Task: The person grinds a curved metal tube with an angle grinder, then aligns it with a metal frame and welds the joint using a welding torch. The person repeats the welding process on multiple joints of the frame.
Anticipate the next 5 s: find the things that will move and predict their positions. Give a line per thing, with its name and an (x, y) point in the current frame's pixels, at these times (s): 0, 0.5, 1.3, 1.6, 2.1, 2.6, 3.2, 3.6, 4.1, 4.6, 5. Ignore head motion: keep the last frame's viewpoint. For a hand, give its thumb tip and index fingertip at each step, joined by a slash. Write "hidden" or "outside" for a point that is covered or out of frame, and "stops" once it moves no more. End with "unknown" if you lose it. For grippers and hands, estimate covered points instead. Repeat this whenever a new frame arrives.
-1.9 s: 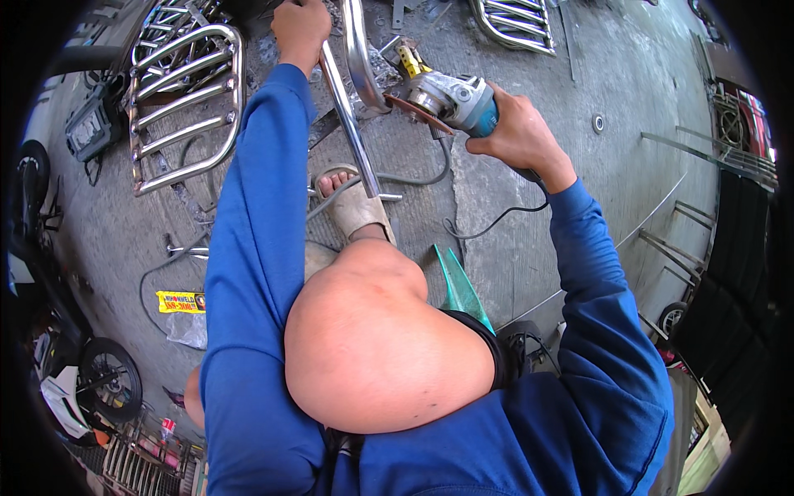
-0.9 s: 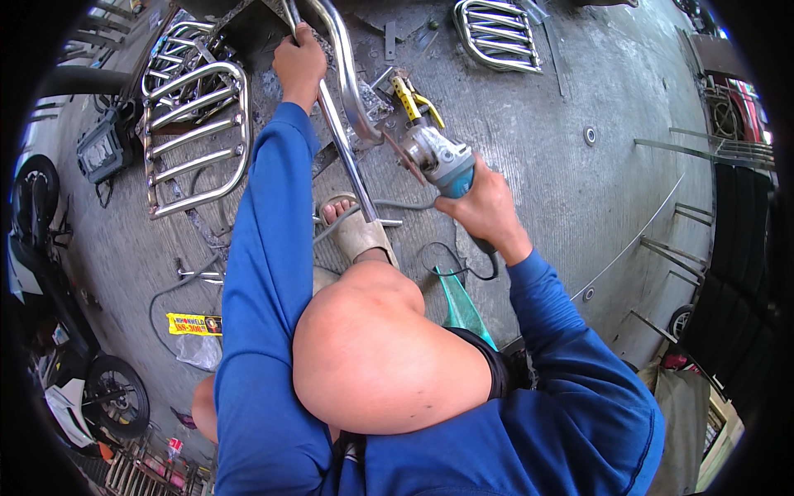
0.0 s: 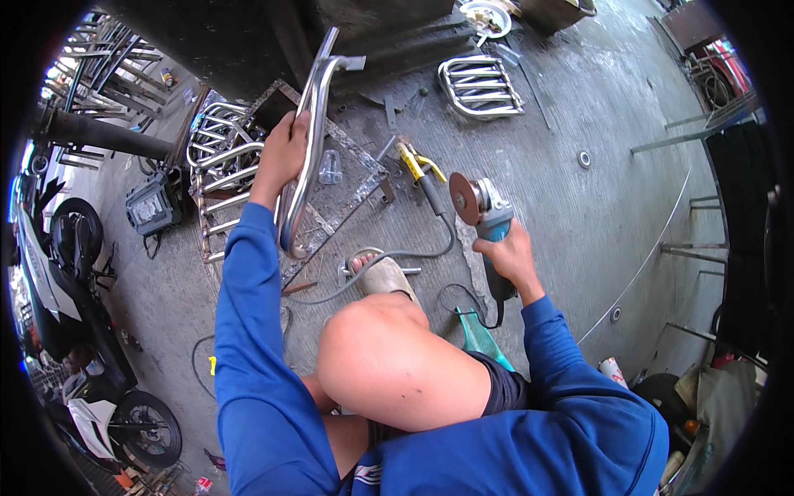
angle grinder: (491, 216) (487, 186) (461, 176) (441, 166) (432, 170) (423, 167) (418, 164) (418, 156) (417, 147) (419, 162) (420, 165)
curved chrome tube assembly: (310, 143) (355, 169) (360, 187) (347, 194) stops
left hand: (303, 113)/(299, 117) (331, 131)/(323, 146) (348, 162)/(334, 174) (341, 163)/(326, 173) (341, 163)/(328, 177) (340, 163)/(327, 176) (339, 163)/(325, 176) (338, 163)/(326, 177) stops
right hand: (479, 245)/(493, 222) (468, 214)/(484, 198) (444, 202)/(461, 188) (431, 193)/(446, 178) (421, 195)/(439, 185) (412, 196)/(431, 188) (406, 191)/(426, 185) (406, 181)/(427, 172) (406, 175)/(427, 169) (407, 187)/(431, 177) (406, 189)/(427, 175)

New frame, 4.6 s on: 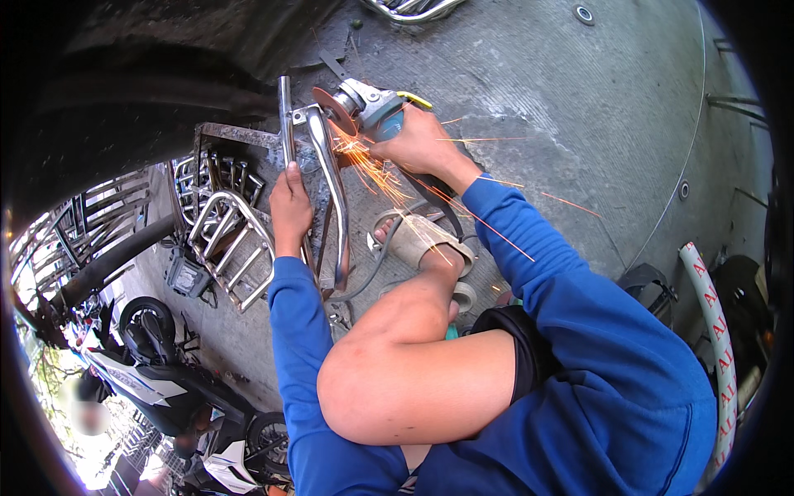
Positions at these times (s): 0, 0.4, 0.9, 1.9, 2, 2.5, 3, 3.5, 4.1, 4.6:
right hand: (374, 150)/(402, 118) (375, 152)/(398, 118) (370, 144)/(391, 113) (374, 149)/(392, 116) (374, 146)/(392, 114) (370, 142)/(385, 111) stops

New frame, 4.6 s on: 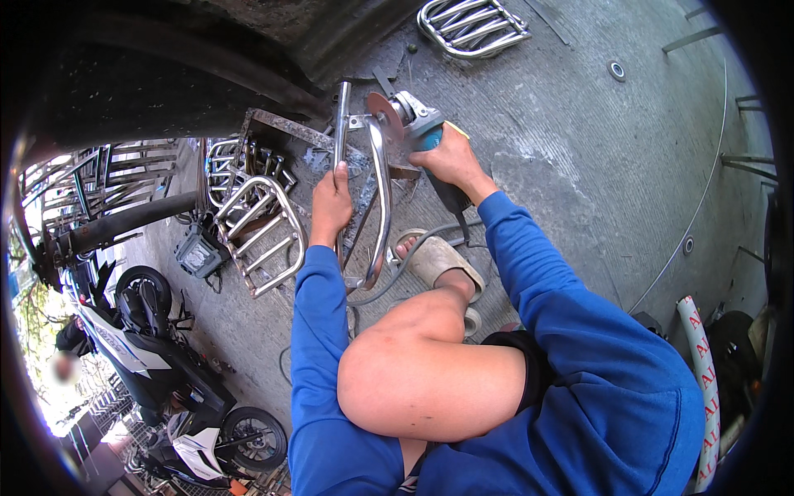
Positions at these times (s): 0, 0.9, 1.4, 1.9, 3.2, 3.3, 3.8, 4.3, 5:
angle grinder: (422, 125) (423, 128) (424, 132) (428, 142) (425, 131) (424, 129) (430, 132) (440, 135) (484, 142)
right hand: (413, 157)/(428, 130) (412, 158)/(426, 134) (414, 161)/(430, 136) (421, 169)/(441, 141) (428, 161)/(442, 131) (427, 160)/(441, 129) (433, 162)/(444, 128) (445, 163)/(454, 135) (478, 176)/(486, 150)

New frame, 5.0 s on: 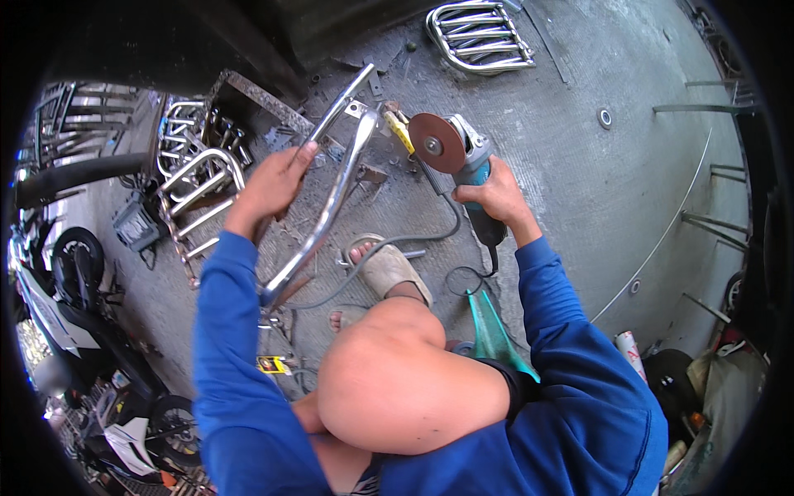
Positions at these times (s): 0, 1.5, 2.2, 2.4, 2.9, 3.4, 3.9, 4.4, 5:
angle grinder: (470, 161) (492, 190) (469, 175) (469, 168) (458, 156) (454, 151) (449, 143) (454, 146) (459, 162)
curved chrome tube assembly: (316, 188) (283, 180) (287, 185) (285, 183) stops
left hand: (310, 146)/(296, 181) (281, 217)/(275, 193) (266, 211)/(255, 199) (264, 208)/(254, 196) (262, 207)/(250, 200) (262, 204)/(248, 201) (263, 203)/(250, 199) stops
right hand: (457, 195)/(469, 169) (484, 222)/(491, 194) (470, 214)/(471, 177) (467, 207)/(466, 168) (460, 197)/(456, 158) (455, 194)/(448, 157) (449, 185)/(441, 147) (457, 189)/(448, 153) (453, 201)/(452, 165)

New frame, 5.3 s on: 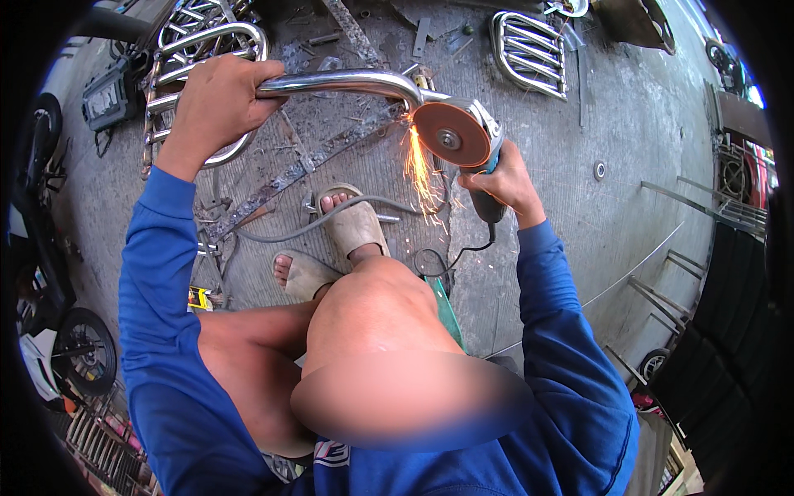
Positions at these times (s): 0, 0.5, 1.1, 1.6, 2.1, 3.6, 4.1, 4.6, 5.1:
angle grinder: (481, 149) (474, 148) (470, 147) (467, 147) (466, 146) (468, 162) (466, 170) (449, 161) (449, 155)
curved chrome tube assembly: (316, 82) (317, 81) (317, 81) (317, 80) (317, 79) (324, 88) (320, 116) (321, 112) (319, 109)
left hand: (282, 95)/(273, 83) (285, 91)/(276, 79) (284, 93)/(277, 75) (288, 89)/(274, 80) (291, 90)/(279, 79) (282, 103)/(275, 93) (288, 149)/(273, 129) (301, 151)/(283, 132) (303, 144)/(286, 126)
right hand: (461, 180)/(466, 151) (454, 180)/(459, 150) (450, 175)/(454, 143) (450, 176)/(452, 144) (448, 175)/(450, 141) (445, 189)/(459, 158) (440, 193)/(458, 168) (427, 183)/(452, 161) (426, 178)/(452, 157)

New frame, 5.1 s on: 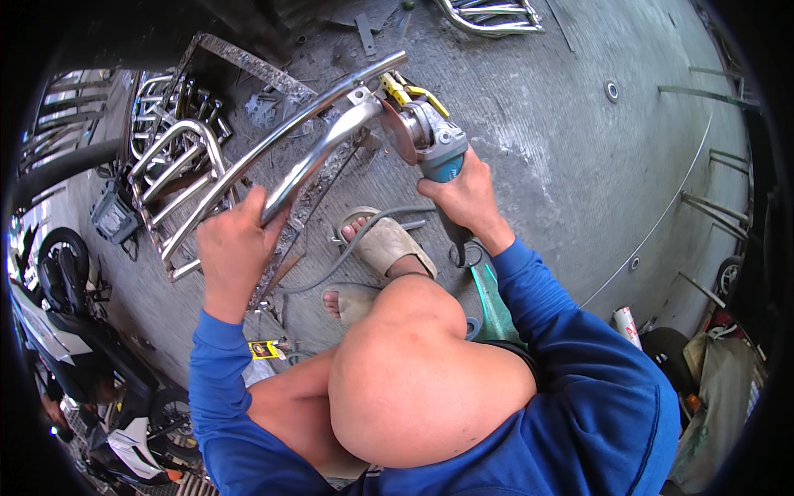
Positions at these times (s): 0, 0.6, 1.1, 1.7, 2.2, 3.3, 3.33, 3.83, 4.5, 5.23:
angle grinder: (438, 148) (465, 157) (519, 148) (525, 144) (528, 140) hidden hidden hidden hidden (524, 292)
curved chrome tube assembly: (283, 167) (269, 134) (236, 130) (143, 266) (124, 297) (141, 327) (148, 323) (185, 266) (189, 282) (215, 253)
metal-handled hammer: (413, 224) (413, 224) (413, 224) (413, 224) (413, 224) (413, 224) (413, 224) (383, 244) (366, 235) (376, 315)
left hand: (284, 207)/(261, 198) (269, 166)/(246, 178) (228, 162)/(206, 167) (136, 344)/(124, 354) (137, 343)/(136, 353) (139, 337)/(130, 310) (146, 330)/(146, 308) (193, 297)/(180, 279) (199, 283)/(189, 271) (227, 261)/(220, 245)
right hand: (423, 182)/(443, 147) (451, 184)/(453, 171) (514, 143)/(501, 149) (515, 173)/(529, 162) (515, 198)/(534, 160) (548, 277)/(528, 219) (455, 275)/(437, 234) (387, 257)/(392, 247) (371, 251)/(375, 236) (375, 345)/(378, 314)

